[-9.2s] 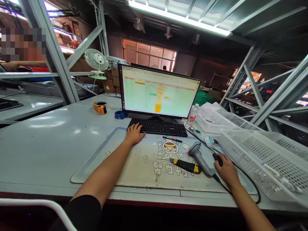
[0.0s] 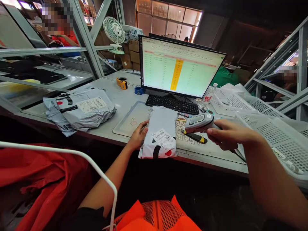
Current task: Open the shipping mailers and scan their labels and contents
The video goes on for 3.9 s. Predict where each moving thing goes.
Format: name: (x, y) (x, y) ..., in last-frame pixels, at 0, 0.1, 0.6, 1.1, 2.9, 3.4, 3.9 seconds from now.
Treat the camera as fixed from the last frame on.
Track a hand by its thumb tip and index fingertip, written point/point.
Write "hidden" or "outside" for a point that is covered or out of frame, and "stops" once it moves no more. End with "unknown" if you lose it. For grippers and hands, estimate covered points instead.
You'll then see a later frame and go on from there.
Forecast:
gray barcode scanner: hidden (194, 123) (194, 120) (205, 124) (206, 130) stops
yellow and black utility knife: (195, 137) (195, 137) (195, 137) (195, 137) (197, 134) (159, 127) (194, 134)
long gray mailer with black tape: (160, 133) (160, 133) (160, 134) (159, 134) (159, 127) (155, 126) (151, 125)
left hand: (148, 128)/(149, 122) (148, 128)/(149, 122) (147, 127)/(148, 122) (147, 127)/(148, 123) (143, 143)/(151, 136) unknown

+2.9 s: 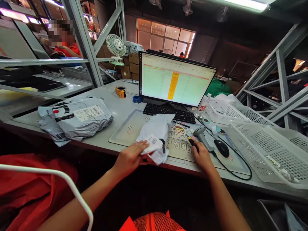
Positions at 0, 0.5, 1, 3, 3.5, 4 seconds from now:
yellow and black utility knife: (193, 144) (156, 137) (191, 143) (196, 151) stops
long gray mailer with black tape: (156, 137) (152, 136) (148, 135) (149, 138) (141, 139) (139, 145)
white product box with pink note: hidden hidden hidden hidden (143, 140) (137, 146)
right hand: (193, 146)/(191, 140) (159, 139)/(151, 133) (193, 146)/(190, 140) (144, 128)/(144, 127) (148, 122)/(151, 121) (144, 127)/(146, 131)

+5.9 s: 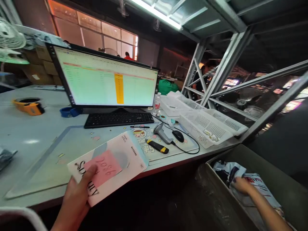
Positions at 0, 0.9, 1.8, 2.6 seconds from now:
gray barcode scanner: (162, 133) (162, 130) (156, 124) (158, 129)
white product box with pink note: (108, 166) (113, 164) (98, 154) (96, 152)
left hand: (103, 163)/(97, 161) (109, 181)/(102, 172) (90, 168)/(73, 159) (90, 165)/(78, 159)

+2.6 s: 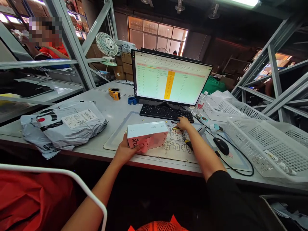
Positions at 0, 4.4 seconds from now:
crumpled gray mailer with white label: (71, 124) (144, 132)
left hand: (142, 145)/(134, 137) (130, 134)/(124, 128)

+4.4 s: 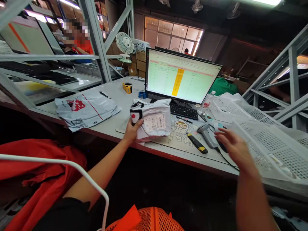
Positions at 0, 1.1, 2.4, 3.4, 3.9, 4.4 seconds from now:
gray barcode scanner: (207, 135) (199, 133) (180, 125) (185, 138) (192, 135) (206, 137)
crumpled gray mailer with white label: (152, 121) (162, 128) (159, 127) (161, 128) (161, 127) (159, 123)
left hand: (140, 120)/(135, 116) (153, 128)/(151, 124) (153, 127)/(150, 124) (153, 128)/(150, 124) (152, 127)/(149, 124) (151, 122)/(147, 119)
right hand: (224, 140)/(218, 131) (200, 141)/(201, 142) (178, 138)/(177, 133) (191, 147)/(194, 146) (196, 145)/(197, 145) (208, 147)/(209, 148)

